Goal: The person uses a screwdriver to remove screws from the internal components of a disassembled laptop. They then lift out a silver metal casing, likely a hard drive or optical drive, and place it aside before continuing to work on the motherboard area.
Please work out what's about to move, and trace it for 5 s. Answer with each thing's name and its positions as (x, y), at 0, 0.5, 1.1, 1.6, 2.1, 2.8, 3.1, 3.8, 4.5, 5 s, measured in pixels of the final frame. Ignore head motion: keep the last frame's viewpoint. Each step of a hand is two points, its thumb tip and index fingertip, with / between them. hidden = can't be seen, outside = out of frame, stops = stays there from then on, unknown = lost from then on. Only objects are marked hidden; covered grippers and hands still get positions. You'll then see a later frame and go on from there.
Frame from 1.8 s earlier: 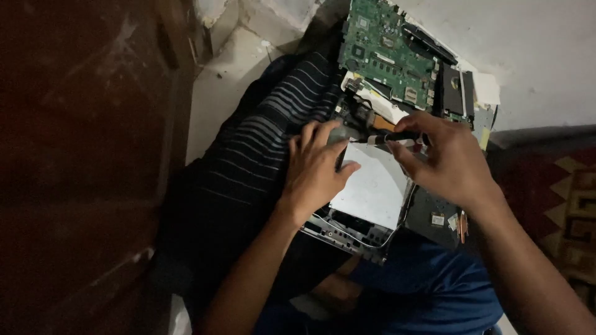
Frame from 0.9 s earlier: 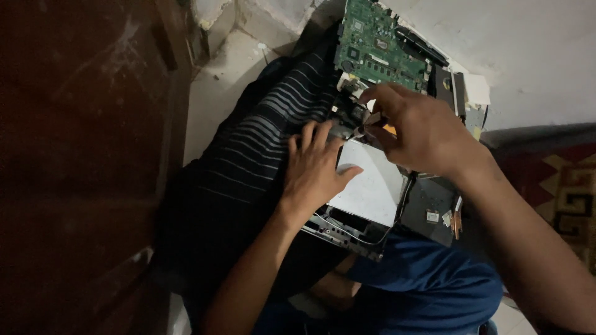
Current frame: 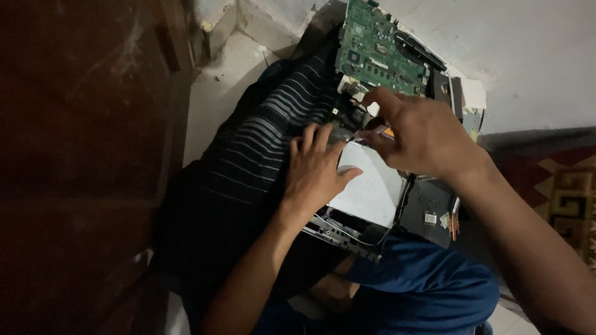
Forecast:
black and white screwdriver: (372, 126) (372, 124) (372, 124) (371, 127) (373, 129) (376, 129) (379, 130) (444, 152) (441, 151) (440, 149)
left hand: (357, 173)/(341, 146) (357, 172)/(341, 145) (356, 172)/(339, 146) (356, 173)/(340, 147) (357, 172)/(340, 146) (357, 172)/(340, 146) (357, 172)/(339, 145) (392, 179)/(387, 149) (392, 186)/(387, 159) (391, 186)/(386, 159)
right hand: (368, 139)/(367, 108) (364, 137)/(369, 105) (367, 137)/(365, 103) (372, 138)/(369, 112) (377, 143)/(364, 113) (375, 143)/(368, 110) (373, 137)/(378, 116) (439, 161)/(446, 143) (438, 160)/(440, 140) (439, 159)/(437, 140)

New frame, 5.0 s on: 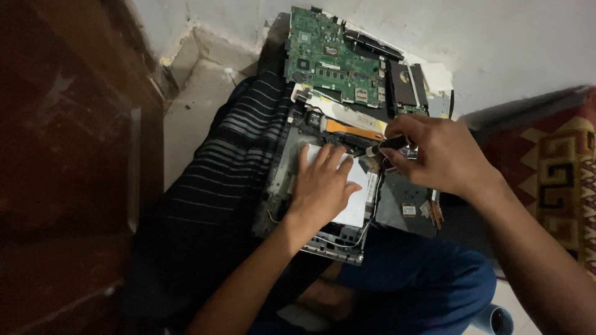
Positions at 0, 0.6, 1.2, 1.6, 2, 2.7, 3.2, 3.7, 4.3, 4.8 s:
right hand: (391, 155)/(385, 135) (388, 152)/(390, 133) (384, 152)/(386, 136) (378, 152)/(369, 138) (376, 155)/(374, 115) (380, 161)/(364, 127) (386, 164)/(371, 122) (378, 159)/(371, 108) (381, 161)/(372, 119) (378, 148)/(376, 116)

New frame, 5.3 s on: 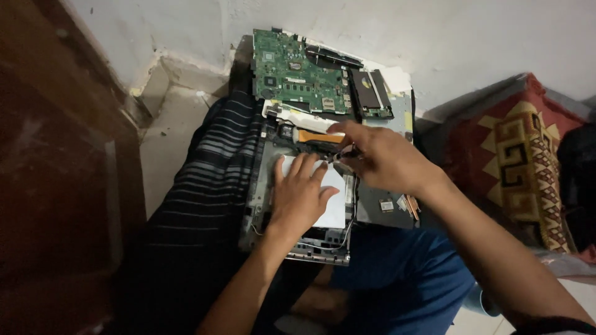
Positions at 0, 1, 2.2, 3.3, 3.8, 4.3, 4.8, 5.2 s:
black and white screwdriver: (348, 151) (346, 150) (346, 148) (346, 151) (345, 149) (348, 149) (354, 149) (467, 123)
right hand: (344, 164)/(329, 131) (349, 160)/(334, 134) (350, 158)/(334, 122) (346, 160)/(336, 137) (345, 157)/(337, 135) (345, 157)/(347, 144) (345, 156)/(357, 144) (468, 121)/(481, 121)

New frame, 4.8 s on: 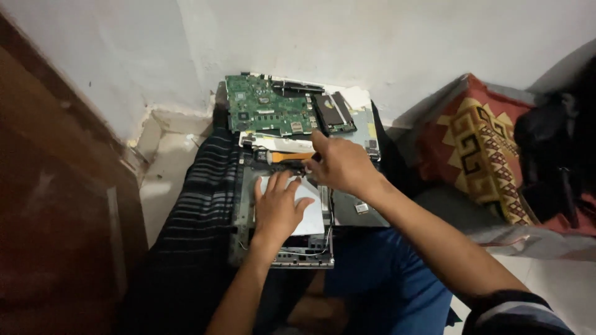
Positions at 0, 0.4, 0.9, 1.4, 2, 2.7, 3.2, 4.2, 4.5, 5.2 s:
black and white screwdriver: (316, 159) (405, 122) (399, 147) (385, 152) (387, 152) (391, 152) (396, 151) (381, 176) (377, 181) (369, 193)
left hand: (311, 200)/(298, 182) (312, 200)/(302, 179) (314, 199)/(302, 179) (314, 198)/(302, 179) (314, 198)/(301, 180) (356, 150)/(350, 140) (351, 147)/(347, 147) (348, 172)/(345, 162) (346, 176)/(345, 170) (346, 193)/(344, 186)
right hand: (308, 166)/(318, 155) (406, 121)/(416, 119) (398, 154)/(407, 145) (382, 159)/(389, 149) (385, 160)/(393, 149) (391, 154)/(399, 148) (396, 154)/(404, 148) (384, 179)/(387, 173) (380, 183)/(383, 176) (379, 191)/(378, 185)

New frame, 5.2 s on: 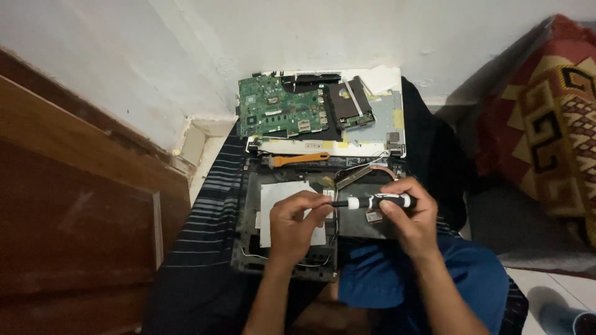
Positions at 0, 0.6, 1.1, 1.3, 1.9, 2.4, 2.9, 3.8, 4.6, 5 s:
black and white screwdriver: (372, 202) (364, 215) (352, 232) (352, 236) (350, 237) (361, 233) (350, 221) (261, 240) (242, 241) (228, 244)
left hand: (331, 206)/(329, 199) (305, 195)/(314, 191) (299, 202)/(302, 196) (294, 204)/(299, 206) (298, 210)/(303, 209) (309, 214)/(316, 216) (297, 219)/(309, 190) (274, 218)/(267, 188) stops
right hand: (383, 200)/(386, 193) (363, 225)/(377, 215) (355, 247)/(369, 249) (358, 253)/(372, 254) (358, 254)/(373, 256) (376, 242)/(377, 229) (362, 223)/(360, 217) (262, 248)/(266, 235) (244, 248)/(245, 239) (230, 253)/(224, 240)

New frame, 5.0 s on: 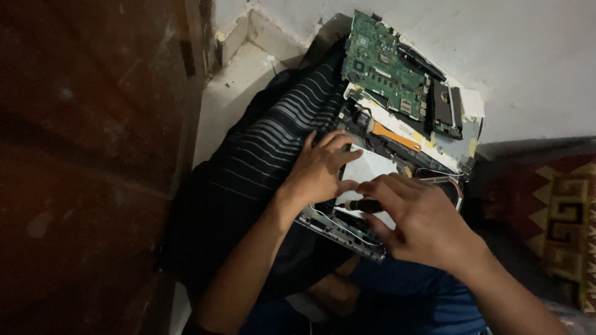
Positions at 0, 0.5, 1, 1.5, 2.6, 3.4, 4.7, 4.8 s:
right hand: (362, 215)/(361, 198) (364, 209)/(363, 181) (367, 207)/(363, 176) (363, 216)/(363, 174) (357, 213)/(367, 165) (356, 213)/(359, 172) (369, 218)/(354, 180) (375, 218)/(351, 187)

